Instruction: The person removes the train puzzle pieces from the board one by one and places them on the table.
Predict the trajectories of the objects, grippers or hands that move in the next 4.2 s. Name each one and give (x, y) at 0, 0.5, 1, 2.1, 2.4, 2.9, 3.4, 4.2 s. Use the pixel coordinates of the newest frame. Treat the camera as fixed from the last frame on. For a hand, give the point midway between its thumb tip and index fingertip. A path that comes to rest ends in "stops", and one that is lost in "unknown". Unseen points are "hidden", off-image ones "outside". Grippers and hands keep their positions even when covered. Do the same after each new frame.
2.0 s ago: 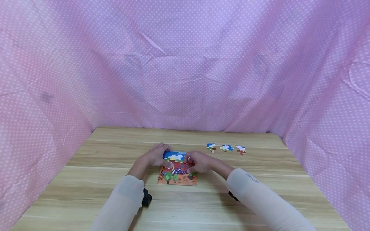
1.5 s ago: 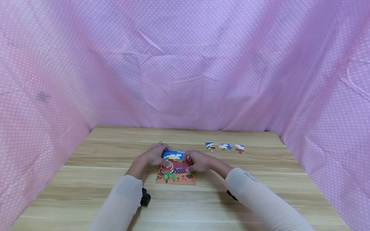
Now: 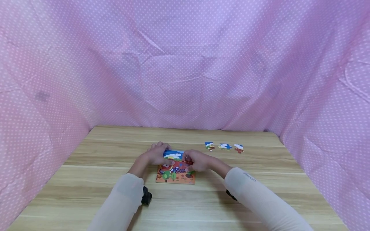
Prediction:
red puzzle piece with green tree edge: (187, 166) (186, 166) (187, 165) (186, 166) (186, 165) (188, 164) (195, 163) (213, 163)
right hand: (183, 167) (183, 167) (183, 166) (181, 168) (182, 168) (186, 167) (193, 167) (211, 164)

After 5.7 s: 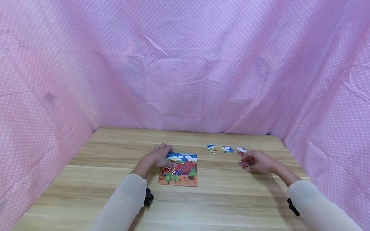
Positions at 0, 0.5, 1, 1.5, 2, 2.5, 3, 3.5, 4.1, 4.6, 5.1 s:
right hand: (244, 167) (243, 167) (244, 167) (236, 163) (211, 158) (186, 160) (176, 166) (177, 168) (178, 167) (178, 165) (179, 162)

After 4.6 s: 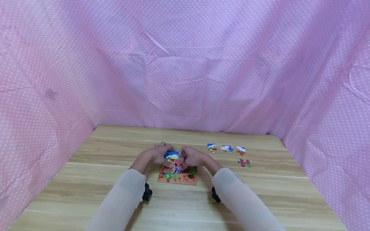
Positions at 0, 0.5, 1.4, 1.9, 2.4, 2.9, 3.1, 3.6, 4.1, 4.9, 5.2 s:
red puzzle piece with purple wheels: (178, 166) (179, 165) (188, 159) (200, 157) (213, 157) (224, 159) (228, 160) (232, 161) stops
right hand: (178, 164) (179, 160) (190, 153) (203, 152) (217, 153) (227, 155) (231, 155) (234, 157) (231, 158) stops

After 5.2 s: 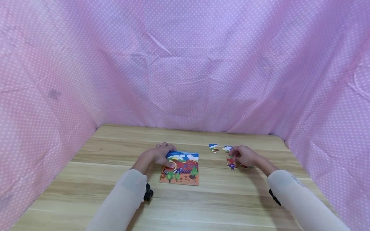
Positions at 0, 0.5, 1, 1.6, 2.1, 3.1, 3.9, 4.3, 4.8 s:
left hand: (174, 159) (174, 159) (174, 159) (173, 158) (170, 162) (167, 167) stops
right hand: (232, 159) (231, 158) (222, 153) (205, 151) (192, 155) (174, 168) stops

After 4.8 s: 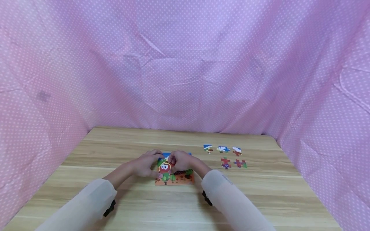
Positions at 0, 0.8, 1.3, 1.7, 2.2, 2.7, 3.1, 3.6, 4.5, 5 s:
puzzle piece with train face: (164, 167) (164, 166) (164, 166) (164, 166) (165, 165) (170, 160) (181, 156) (194, 157) (211, 161) (212, 161)
right hand: (167, 170) (166, 169) (168, 167) (168, 165) (169, 163) (175, 157) (187, 155) (199, 155) (216, 159) (216, 159)

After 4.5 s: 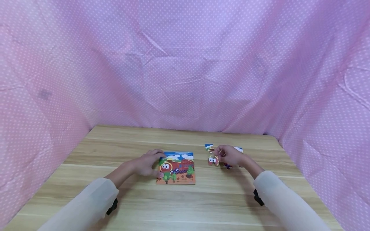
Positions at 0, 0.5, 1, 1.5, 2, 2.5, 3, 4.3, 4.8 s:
right hand: (217, 159) (217, 159) (216, 159) (216, 161) (215, 160) (203, 161) (191, 170) (185, 177) (184, 176)

